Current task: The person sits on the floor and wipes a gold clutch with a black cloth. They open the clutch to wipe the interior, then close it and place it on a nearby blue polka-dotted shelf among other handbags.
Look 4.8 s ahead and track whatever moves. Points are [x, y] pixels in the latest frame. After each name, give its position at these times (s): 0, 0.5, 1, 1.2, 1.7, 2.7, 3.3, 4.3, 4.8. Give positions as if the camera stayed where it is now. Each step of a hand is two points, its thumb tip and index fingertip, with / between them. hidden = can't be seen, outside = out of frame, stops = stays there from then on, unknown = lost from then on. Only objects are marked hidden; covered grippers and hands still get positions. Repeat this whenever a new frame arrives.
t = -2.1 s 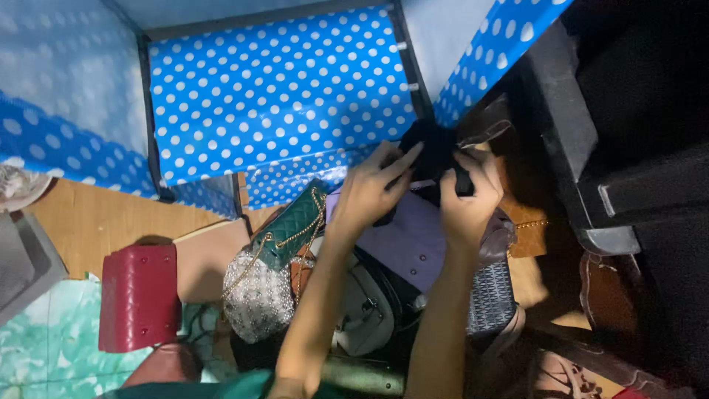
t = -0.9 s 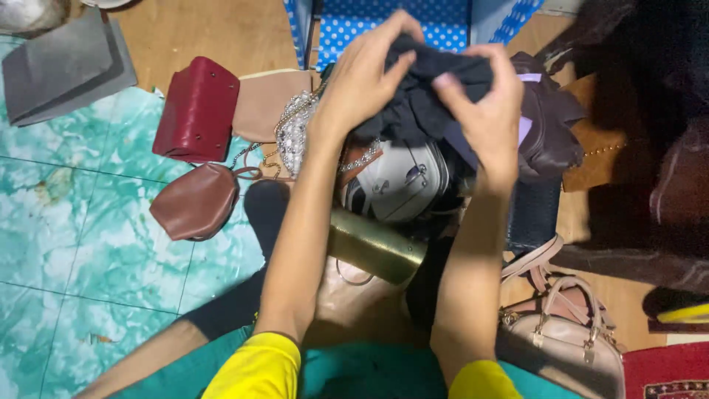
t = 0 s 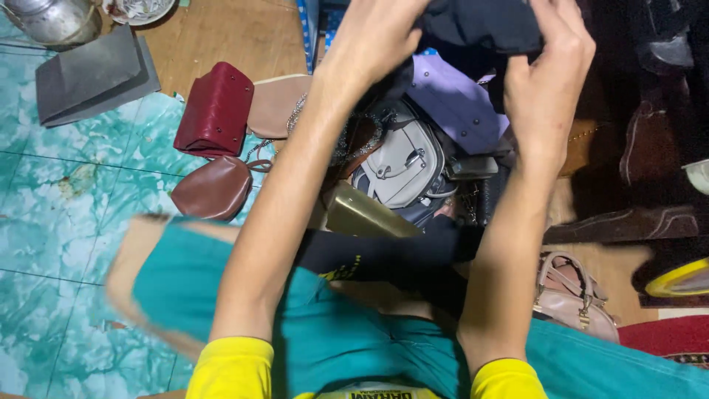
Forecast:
black cloth: [479, 28] [430, 90] [418, 77] [410, 82] [395, 111] [436, 118] [459, 88] [439, 89] [421, 105]
gold clutch with bow: [368, 216] [368, 216] [368, 216] [368, 216] [346, 161] [367, 149] [389, 108] [390, 112] [385, 115]
right hand: [523, 44]/outside [464, 100]/[445, 62] [441, 80]/[438, 62] [432, 77]/[431, 65] [431, 121]/[430, 106] [460, 106]/[458, 88] [484, 93]/[482, 70] [427, 119]/[429, 80] [412, 150]/[398, 104]

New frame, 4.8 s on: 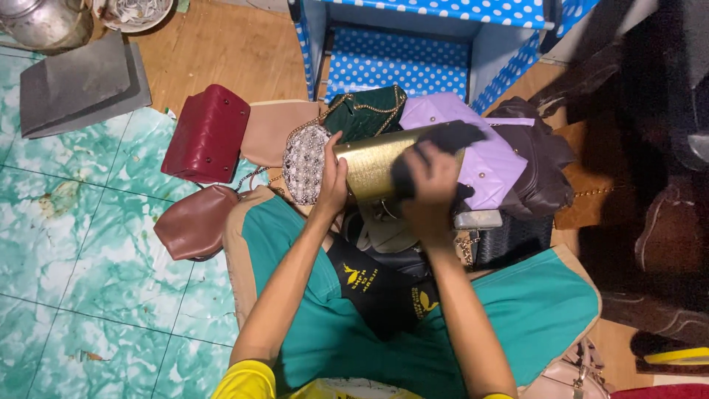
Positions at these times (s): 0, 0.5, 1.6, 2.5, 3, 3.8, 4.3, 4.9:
black cloth: [430, 155] [391, 167] [427, 178] [464, 201] [432, 211] [449, 213] [444, 205] [411, 194]
gold clutch with bow: [388, 165] [406, 158] [402, 180] [465, 197] [467, 211] [445, 214] [428, 207] [416, 181]
left hand: [340, 157]/[340, 133] [341, 158]/[343, 136] [349, 155]/[356, 139] [401, 161]/[408, 139] [383, 169]/[388, 144] [369, 177]/[374, 153] [357, 172]/[361, 153] [349, 156]/[354, 150]
right hand: [414, 201]/[404, 153] [390, 199]/[372, 167] [412, 209]/[421, 165] [448, 234]/[461, 195] [424, 234]/[429, 200] [434, 222]/[444, 220] [431, 217]/[443, 182] [401, 213]/[410, 177]

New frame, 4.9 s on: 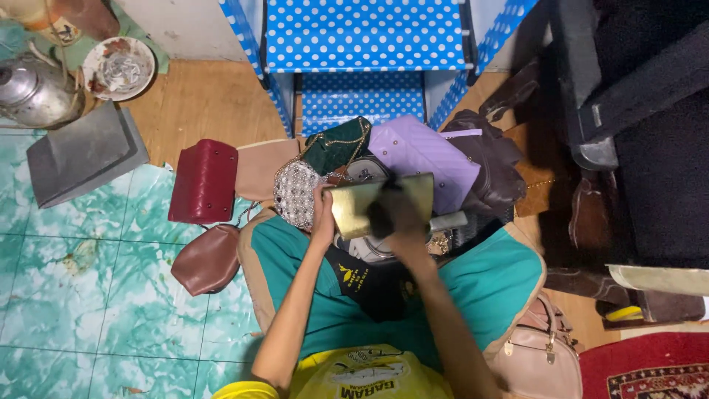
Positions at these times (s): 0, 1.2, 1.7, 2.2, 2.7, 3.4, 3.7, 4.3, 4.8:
black cloth: [383, 211] [375, 212] [397, 191] [405, 189] [401, 188] [365, 211] [400, 200] [373, 208] [394, 202]
right hand: [378, 227]/[380, 197] [373, 223]/[372, 194] [396, 209]/[399, 174] [404, 203]/[405, 175] [397, 203]/[401, 174] [376, 227]/[364, 192] [396, 213]/[402, 185] [380, 224]/[371, 194] [394, 216]/[392, 188]

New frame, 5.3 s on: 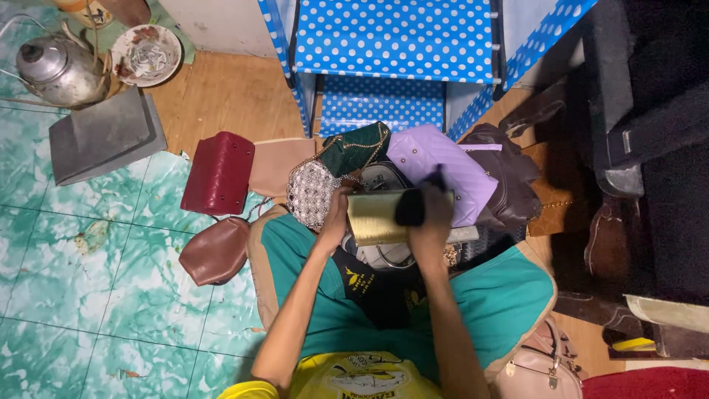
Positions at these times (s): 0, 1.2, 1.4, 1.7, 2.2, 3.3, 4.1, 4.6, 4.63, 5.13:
black cloth: [415, 204] [392, 217] [424, 206] [418, 205] [414, 205] [418, 203] [384, 218] [441, 204] [441, 205] [431, 211]
gold clutch with bow: [395, 216] [399, 215] [397, 215] [395, 216] [394, 215] [393, 218] [399, 213] [378, 191] stops
left hand: [345, 195]/[354, 187] [342, 194]/[353, 178] [340, 193]/[351, 180] [341, 194]/[351, 179] [342, 197]/[352, 182] [341, 200]/[351, 188] [345, 194]/[351, 185] [321, 176]/[328, 180] [322, 175]/[332, 182] [327, 173]/[338, 195]
right hand: [412, 215]/[416, 188] [395, 230]/[388, 197] [419, 227]/[429, 192] [411, 221]/[423, 188] [407, 217]/[418, 191] [410, 209]/[415, 185] [392, 230]/[384, 203] [441, 219]/[450, 186] [438, 218]/[447, 186] [428, 210]/[436, 166]

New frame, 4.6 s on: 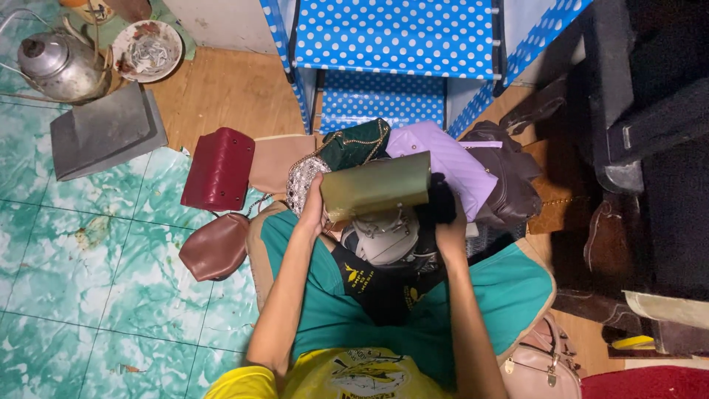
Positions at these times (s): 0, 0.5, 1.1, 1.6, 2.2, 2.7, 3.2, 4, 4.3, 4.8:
black cloth: [440, 202] [429, 207] [435, 205] [439, 203] [402, 196] [422, 183] [396, 192] [392, 207] [388, 195] [368, 217]
gold clutch with bow: [376, 187] [379, 185] [386, 180] [375, 185] [376, 196] [370, 199] [373, 196] [381, 198] stops
left hand: [322, 171]/[331, 178] [326, 169]/[337, 191] [328, 167]/[342, 157] [338, 177]/[336, 152] [336, 192]/[339, 168] [329, 195]/[333, 167] [335, 184]/[343, 160] [332, 196]/[338, 164] stops
right hand: [437, 214]/[447, 182] [427, 207]/[435, 162] [439, 196]/[442, 181] [452, 193]/[445, 180] [402, 191]/[400, 182] [426, 192]/[421, 169] [396, 203]/[389, 179] [365, 204]/[362, 196] [377, 203]/[370, 193] [362, 221]/[339, 213]

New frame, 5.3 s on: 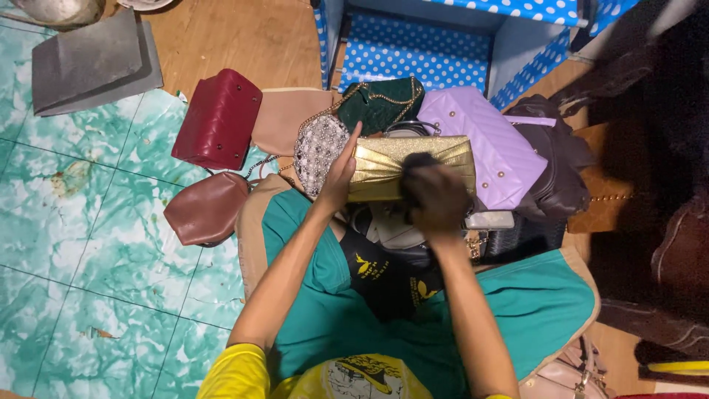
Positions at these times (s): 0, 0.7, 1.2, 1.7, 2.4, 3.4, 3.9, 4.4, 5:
black cloth: [421, 177] [427, 174] [412, 162] [413, 170] [455, 160] [474, 180] [468, 190] [468, 193] [449, 201]
gold clutch with bow: [410, 167] [412, 166] [413, 167] [414, 166] [403, 165] [406, 157] [405, 158] [407, 183] [397, 173]
left hand: [356, 157]/[361, 122] [355, 157]/[364, 123] [355, 159]/[364, 123] [353, 157]/[364, 122] [351, 151]/[362, 121] [347, 145]/[353, 116] [334, 157]/[353, 117] [363, 161]/[365, 149] [348, 141]/[336, 166]
right hand: [421, 200]/[409, 182] [421, 194]/[408, 168] [397, 172]/[385, 161] [385, 183]/[376, 176] [447, 176]/[432, 161] [477, 183]/[477, 158] [463, 176]/[469, 150] [479, 163]/[481, 158] [464, 161]/[459, 165]

